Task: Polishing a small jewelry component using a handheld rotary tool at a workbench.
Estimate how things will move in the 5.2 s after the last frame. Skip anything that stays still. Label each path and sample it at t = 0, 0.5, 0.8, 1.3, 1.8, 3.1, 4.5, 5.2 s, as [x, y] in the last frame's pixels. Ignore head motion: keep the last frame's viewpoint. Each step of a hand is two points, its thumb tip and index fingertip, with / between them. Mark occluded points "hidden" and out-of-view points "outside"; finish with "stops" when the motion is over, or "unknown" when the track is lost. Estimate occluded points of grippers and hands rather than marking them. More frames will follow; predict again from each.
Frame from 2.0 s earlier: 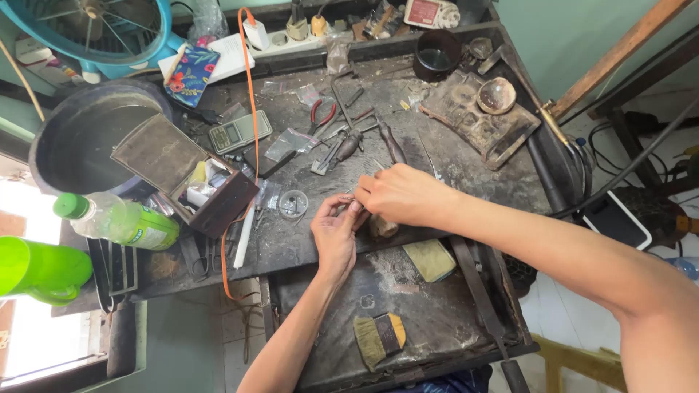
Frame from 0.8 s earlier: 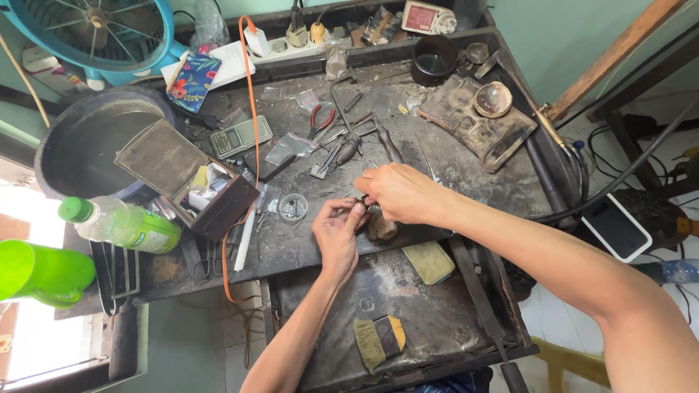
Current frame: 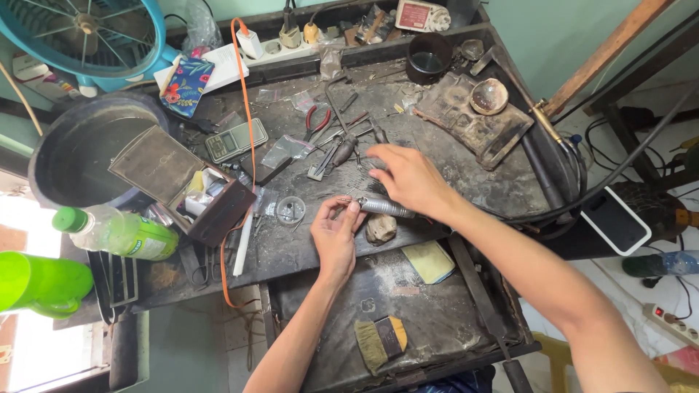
silver rotary tool handpiece: [384, 206] [398, 211] [418, 213] [429, 197] [407, 204] [425, 214] [439, 197] [438, 194]
white rectangular stick: [242, 245] [242, 245] [242, 245] [242, 245] [242, 245] [242, 245] [242, 245] [249, 230]
thin metal rotary bit: hidden hidden [358, 213] [367, 200] [356, 203] [383, 216] [388, 201] [392, 196]
left hand: [355, 201]/[349, 198] [349, 201]/[353, 202] [367, 209]/[369, 208] [369, 205]/[367, 188] [378, 207]/[367, 197] [399, 222]/[384, 217] [264, 244]/[246, 244] [253, 243]/[244, 241]
right hand: [373, 172]/[366, 154] [405, 238]/[385, 241] [421, 214]/[413, 206] [429, 196]/[426, 191] [472, 232]/[471, 242] [425, 215]/[428, 207] [430, 195]/[453, 185] [428, 194]/[447, 185]

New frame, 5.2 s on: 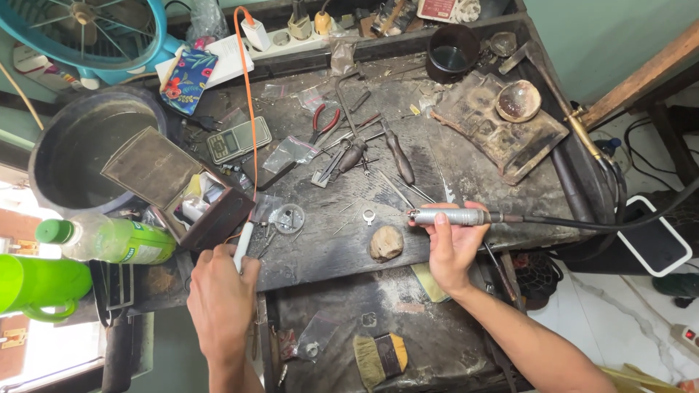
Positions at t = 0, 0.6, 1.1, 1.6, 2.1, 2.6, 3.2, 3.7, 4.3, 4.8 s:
silver rotary tool handpiece: [450, 217] [451, 210] [451, 211] [452, 212] [459, 192] [448, 173] [453, 176] [542, 182] [561, 190] [484, 188]
small silver ring: [369, 216] [369, 216] [369, 216] [369, 216] [379, 221] [381, 225] [380, 224] hidden hidden hidden
white rectangular stick: [242, 245] [378, 211] [376, 210] [345, 188] [336, 210] stops
long flat metal file: [479, 346] [479, 346] [479, 346] [479, 346] [479, 346] [479, 346] [479, 346] [479, 346] [459, 343] [446, 327]
thin metal rotary bit: [399, 215] [402, 206] [401, 207] [399, 208] [401, 199] [388, 187] [386, 199] [470, 197] [489, 200] [423, 203]
left hand: [245, 261]/[237, 256] [367, 223]/[373, 209] [364, 223]/[370, 210] [343, 211]/[357, 195] [375, 223]/[381, 204] [375, 223]/[386, 216] [374, 224]/[384, 217] [433, 288]/[432, 263] [456, 331]/[465, 334] [412, 278]/[437, 279]
right hand: [439, 217]/[460, 208] [444, 208]/[470, 199] [444, 207]/[469, 199] [443, 208]/[469, 200] [449, 186]/[477, 179] [436, 168]/[466, 156] [442, 178]/[470, 159] [552, 178]/[571, 162] [574, 184]/[595, 173] [506, 157]/[510, 163]

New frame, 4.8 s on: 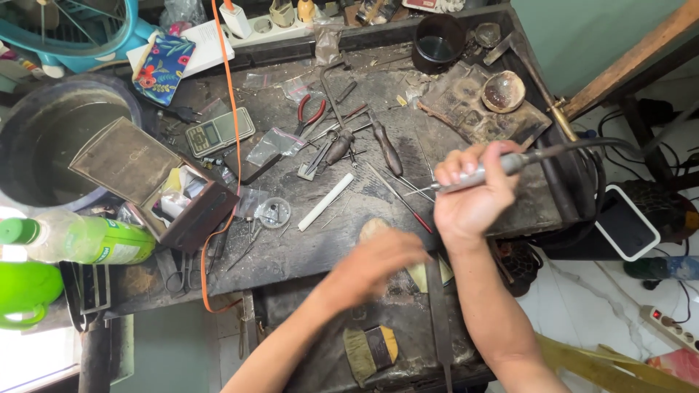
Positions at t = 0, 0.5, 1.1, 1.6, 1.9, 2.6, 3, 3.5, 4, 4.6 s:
silver rotary tool handpiece: [476, 175] [435, 182] [441, 194] [440, 198] [439, 198] [442, 200] [440, 199] stops
thin metal rotary bit: [416, 191] [382, 208] [388, 213] hidden hidden hidden hidden hidden hidden hidden
left hand: [406, 266]/[431, 266] [367, 215]/[374, 209] [371, 214]/[374, 211] stops
right hand: [498, 143]/[502, 150] [449, 153]/[431, 178] [447, 167]/[441, 190] [434, 172]/[432, 196] [432, 173]/[430, 198] [432, 176]/[433, 199] [428, 176]/[429, 199] [428, 177]/[428, 201] [428, 178]/[427, 200] [414, 178]/[418, 202]

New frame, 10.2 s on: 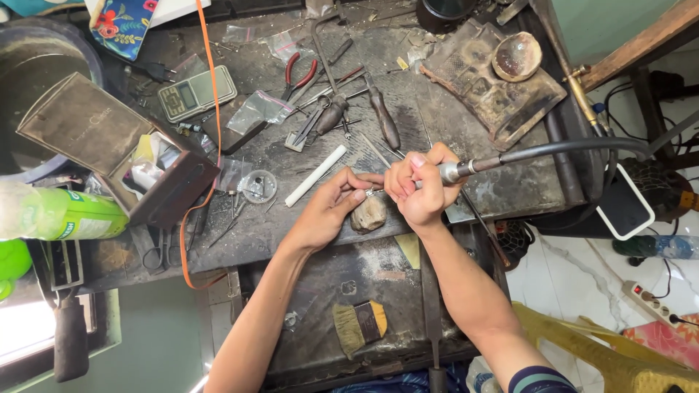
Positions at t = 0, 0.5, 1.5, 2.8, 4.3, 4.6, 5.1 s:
small silver ring: [369, 193] [368, 192] [369, 191] [368, 192] [356, 180] [355, 180] [365, 187]
left hand: [368, 191]/[372, 186] [363, 191]/[367, 188] [366, 189]/[368, 185] [365, 191]/[368, 186] [348, 175]/[353, 166] [347, 174]/[354, 167] [360, 189]/[362, 172]
right hand: [414, 155]/[420, 180] [407, 163]/[413, 188] [399, 167]/[414, 188] [409, 162]/[420, 184] [425, 159]/[433, 180] stops

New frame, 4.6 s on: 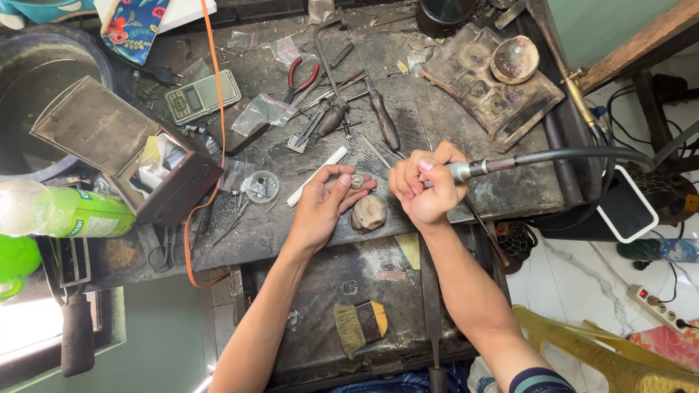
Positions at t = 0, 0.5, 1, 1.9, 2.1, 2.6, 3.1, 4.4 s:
silver rotary tool handpiece: [451, 174] [452, 172] [443, 172] [438, 177] [438, 180] [427, 181] [427, 179] [436, 181]
small silver ring: [356, 181] [365, 188] [367, 194] stops
left hand: [348, 175]/[355, 168] [361, 190]/[363, 173] [366, 200]/[370, 188] stops
right hand: [423, 160]/[430, 180] [424, 159]/[431, 180] [410, 161]/[423, 180] [405, 166]/[418, 187] [403, 168]/[416, 189] [391, 173]/[407, 192] [391, 172]/[409, 191] [403, 169]/[414, 190]

